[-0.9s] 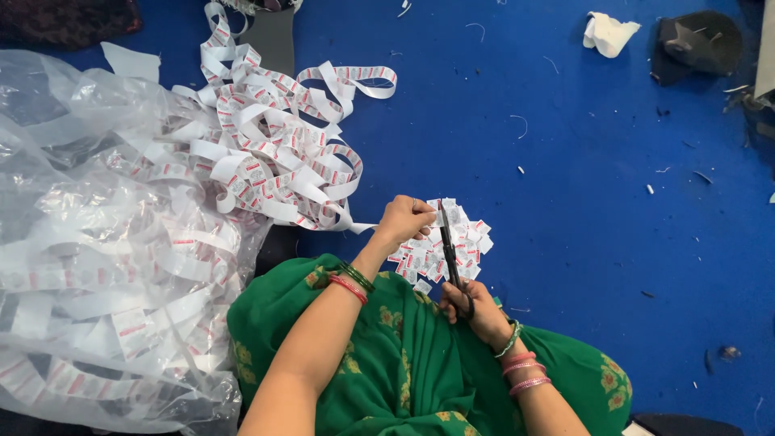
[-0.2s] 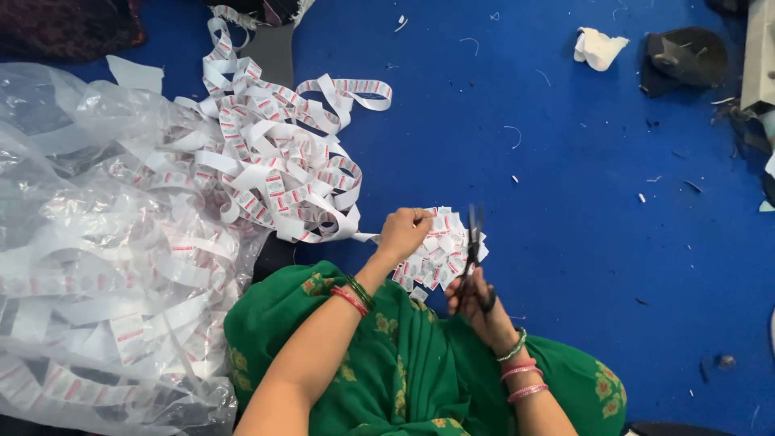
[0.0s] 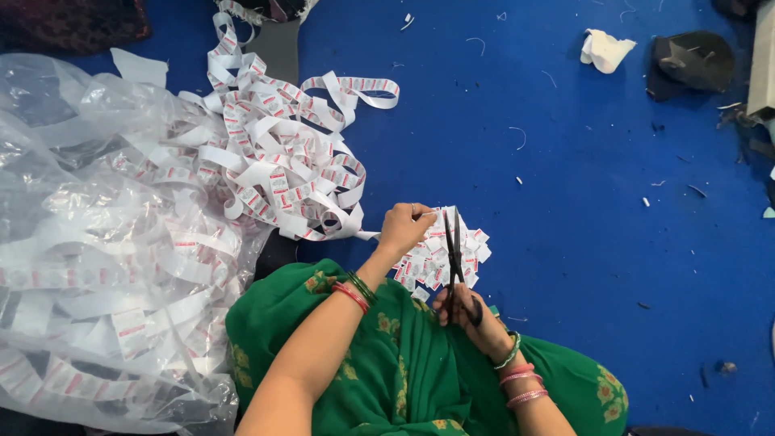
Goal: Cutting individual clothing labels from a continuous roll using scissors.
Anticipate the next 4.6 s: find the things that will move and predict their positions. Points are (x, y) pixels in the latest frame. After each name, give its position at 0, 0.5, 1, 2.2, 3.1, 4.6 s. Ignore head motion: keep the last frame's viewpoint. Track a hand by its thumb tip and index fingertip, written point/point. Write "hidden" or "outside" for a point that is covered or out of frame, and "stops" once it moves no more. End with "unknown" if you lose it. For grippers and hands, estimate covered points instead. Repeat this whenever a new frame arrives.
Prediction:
black-handled scissors: (455, 264) (458, 264) (451, 263) (543, 251) (553, 245) (593, 258)
pile of cut white labels: (441, 254) (441, 254) (441, 254) (451, 239) (532, 193) (532, 193)
left hand: (433, 213)/(429, 212) (424, 200)/(426, 203) (436, 221)/(437, 223) (415, 207)/(410, 200) (467, 223)/(457, 215) (245, 191)/(246, 196)
right hand: (464, 284)/(440, 298) (461, 285)/(443, 301) (446, 291)/(438, 306) (409, 295)/(392, 273) (535, 247)/(565, 231) (617, 430)/(633, 405)

